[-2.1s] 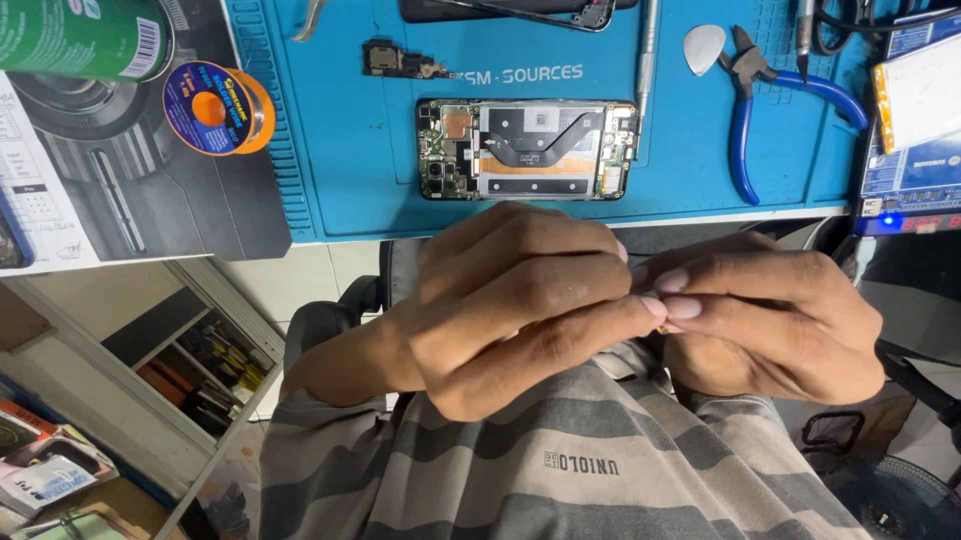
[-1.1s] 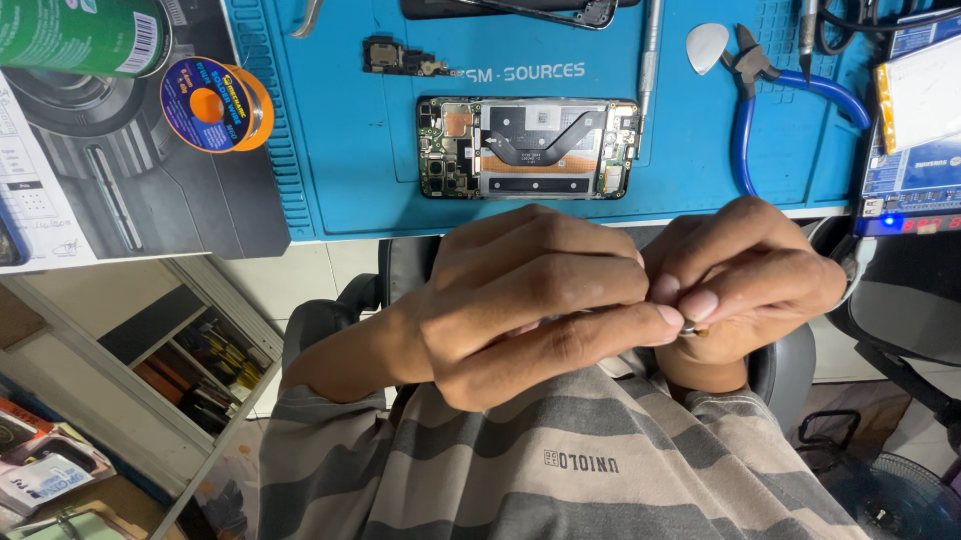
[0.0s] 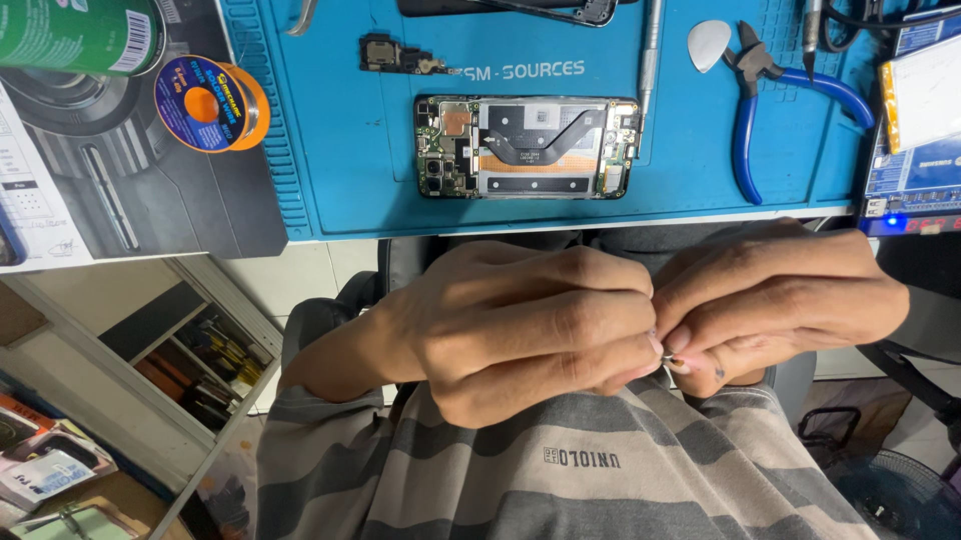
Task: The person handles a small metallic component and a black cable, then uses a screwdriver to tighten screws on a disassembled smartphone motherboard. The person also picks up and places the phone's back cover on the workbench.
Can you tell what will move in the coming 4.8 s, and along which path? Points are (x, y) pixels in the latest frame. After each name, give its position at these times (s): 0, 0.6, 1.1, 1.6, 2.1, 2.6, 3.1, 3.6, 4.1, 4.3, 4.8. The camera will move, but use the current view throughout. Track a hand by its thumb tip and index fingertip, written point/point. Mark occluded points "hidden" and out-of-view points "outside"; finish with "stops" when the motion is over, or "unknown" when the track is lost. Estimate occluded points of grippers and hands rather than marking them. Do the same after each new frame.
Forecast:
small round metallic component: (671, 360) (663, 350) (671, 325) (660, 370) (643, 228) (671, 232) (665, 272) (663, 307) (666, 332) (670, 348) (667, 354)
left hand: (642, 348)/(654, 334) (627, 330)/(638, 320) (641, 314)/(640, 293) (660, 364)/(654, 335) (641, 231)/(630, 208) (655, 238)/(665, 209) (649, 278)/(674, 256) (657, 315)/(674, 286) (652, 365)/(665, 326) (654, 367)/(669, 339) (654, 359)/(671, 332)
right hand: (672, 354)/(685, 326) (678, 357)/(686, 317) (683, 336)/(671, 303) (671, 393)/(681, 345) (662, 242)/(691, 202) (681, 232)/(686, 218) (669, 265)/(670, 251) (658, 311)/(692, 277) (654, 335)/(690, 293) (647, 349)/(672, 311) (647, 349)/(673, 318)

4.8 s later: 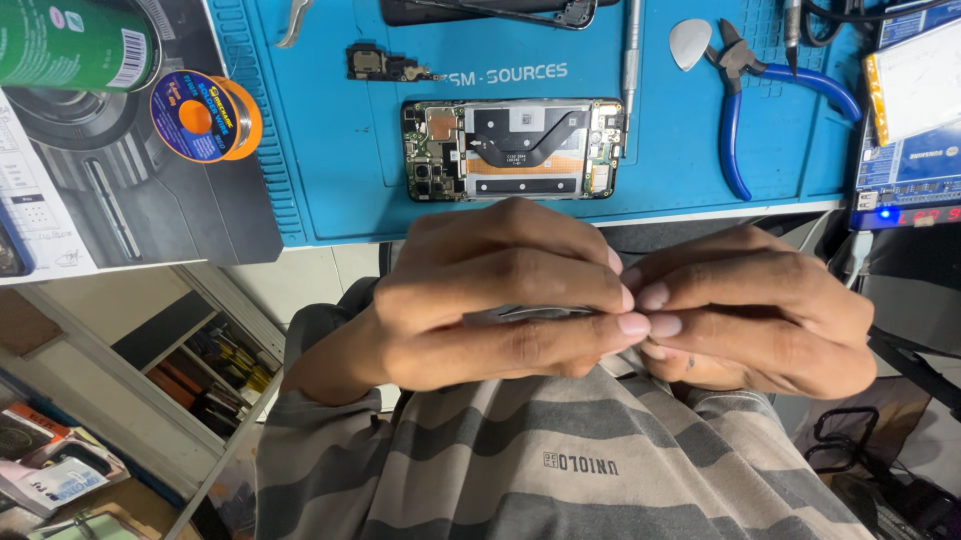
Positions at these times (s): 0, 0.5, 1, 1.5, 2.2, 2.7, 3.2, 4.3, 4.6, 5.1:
small round metallic component: (647, 345) (644, 351) (646, 352) (637, 340) (657, 352) (677, 348) (676, 329) (667, 138) stops
blue-handled cutting pliers: (754, 87) (754, 87) (754, 87) (754, 87) (754, 87) (754, 87) (754, 87) (754, 87) (754, 87) (744, 68)
left hand: (630, 349)/(642, 320) (638, 349)/(627, 333) (639, 350)/(627, 325) (626, 336)/(616, 318) (651, 354)/(638, 331) (656, 370)/(669, 332) (662, 344)/(675, 317) (626, 188)/(665, 152) (607, 185)/(642, 141) (615, 173)/(633, 140)
right hand: (629, 342)/(652, 309) (639, 357)/(671, 328) (647, 357)/(677, 329) (628, 362)/(636, 311) (669, 341)/(688, 320) (678, 345)/(698, 310) (681, 318)/(695, 291) (673, 159)/(681, 139) (689, 157)/(748, 96) (712, 146)/(783, 62)

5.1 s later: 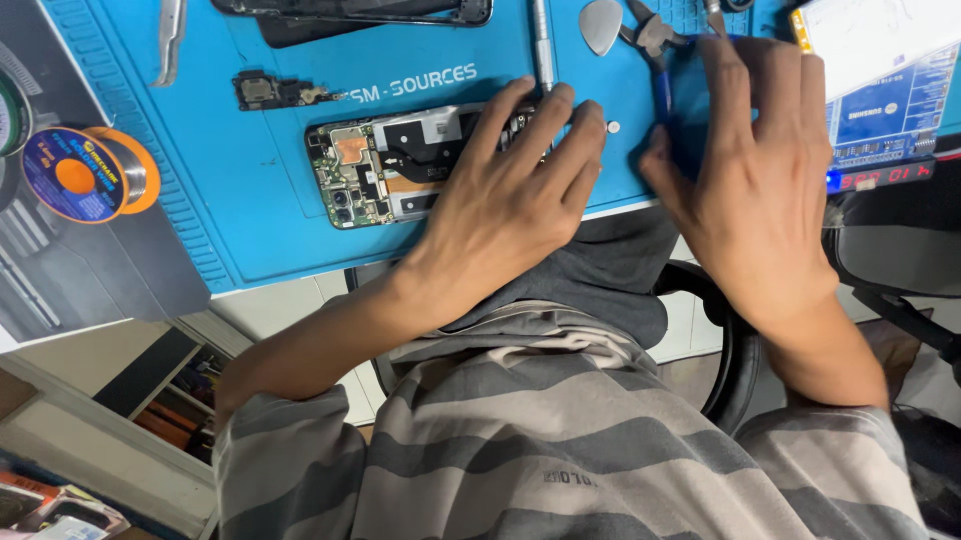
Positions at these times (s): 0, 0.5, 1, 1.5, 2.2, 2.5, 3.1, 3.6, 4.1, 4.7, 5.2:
blue-handled cutting pliers: (668, 57) (733, 34) (723, 181) (671, 172) (642, 153) (648, 146) (624, 146) (634, 146) (643, 148) (666, 105) (706, 18)
left hand: (568, 173)/(580, 138) (574, 172)/(569, 155) (572, 172)/(575, 150) (572, 166)/(573, 150) (573, 163)/(575, 143) (575, 167)/(578, 143) (576, 167)/(578, 141) (577, 168)/(576, 145) (576, 167)/(570, 149) (578, 163)/(574, 149) (588, 134)/(600, 111)
right hand: (660, 135)/(714, 44) (718, 54)/(744, 12) (772, 190)/(694, 151) (666, 184)/(677, 129) (658, 180)/(647, 132) (663, 177)/(656, 132) (639, 189)/(629, 142) (652, 189)/(645, 136) (655, 179)/(649, 134) (676, 134)/(673, 72) (685, 104)/outside

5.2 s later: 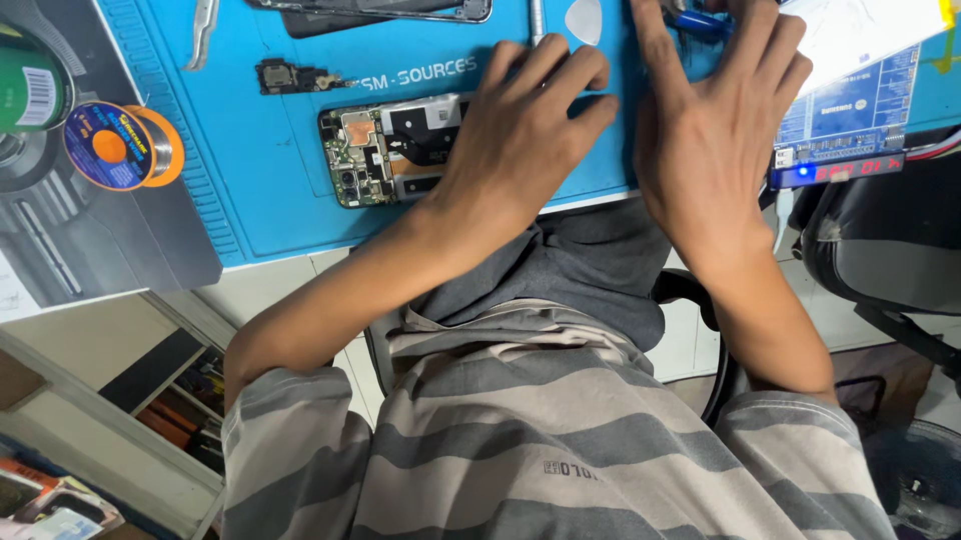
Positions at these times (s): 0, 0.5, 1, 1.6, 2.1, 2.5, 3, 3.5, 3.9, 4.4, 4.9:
small round metallic component: (613, 132) (624, 142) (658, 229) (672, 254) (667, 253) (663, 256) (666, 291) (633, 192) (590, 133) (584, 144) (585, 149)
blue-handled cutting pliers: (691, 21) (675, 30) (659, 48) (659, 48) (659, 48) (659, 48) (659, 48) (659, 48) (659, 48) (650, 50) (661, 115)
left hand: (582, 130)/(593, 109) (613, 137)/(603, 128) (649, 234)/(654, 206) (626, 267)/(651, 243) (636, 267)/(656, 256) (630, 273)/(654, 262) (651, 313)/(649, 269) (601, 211)/(612, 182) (563, 164)/(558, 156) (545, 192)/(550, 168) (560, 202)/(555, 172)
right hand: (676, 104)/outside (634, 131)/(637, 13) (653, 222)/(678, 199) (658, 247)/(672, 229) (667, 253)/(680, 228) (662, 258)/(674, 230) (692, 304)/(689, 266) (644, 189)/(658, 185) (623, 147)/(672, 81) (619, 148)/(681, 40) (645, 173)/(662, 76)

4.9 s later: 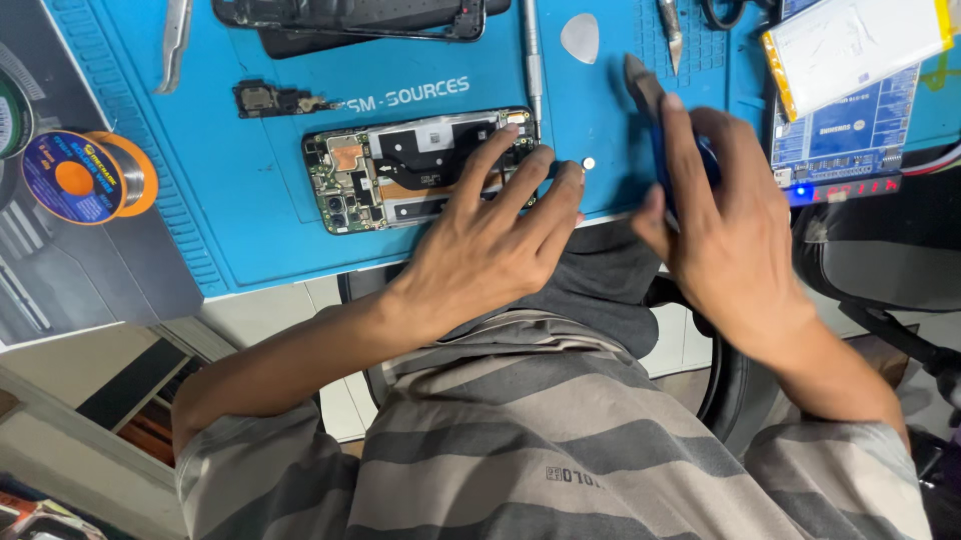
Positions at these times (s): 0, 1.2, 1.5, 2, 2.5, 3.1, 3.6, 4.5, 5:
small round metallic component: (589, 164) (592, 161) (593, 160) (595, 161) (593, 159) (593, 160) (593, 152) (669, 269) (671, 309)
blue-handled cutting pliers: (673, 137) (648, 210) (669, 211) (665, 221) (650, 200) (655, 202) (668, 91) stops
left hand: (563, 218)/(558, 186) (554, 211)/(565, 178) (553, 212)/(564, 180) (555, 211)/(567, 182) (550, 213)/(564, 179) (552, 216)/(566, 181) (563, 179)/(577, 140) (659, 276)/(668, 265) (646, 315)/(671, 314)
right hand: (650, 189)/(672, 95) (629, 238)/(640, 194) (642, 231)/(672, 183) (626, 244)/(655, 191) (625, 235)/(636, 186) (624, 224)/(641, 176) (637, 149)/(670, 82) (666, 250)/(707, 234) (673, 289)/(692, 270)

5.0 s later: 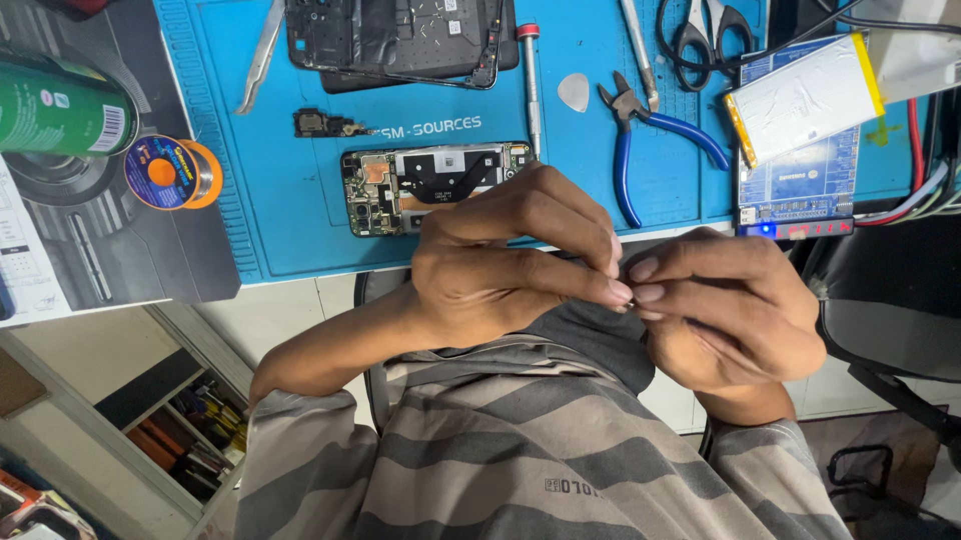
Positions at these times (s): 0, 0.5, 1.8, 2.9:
small round metallic component: (631, 303) hidden (640, 281) (634, 245)
left hand: (609, 306)/(621, 296) (633, 288)/(633, 268) (637, 292)/(624, 255) (645, 270)/(619, 230)
right hand: (637, 291)/(653, 276) (653, 275)/(660, 266) (646, 265)/(666, 255) (644, 237)/(640, 248)

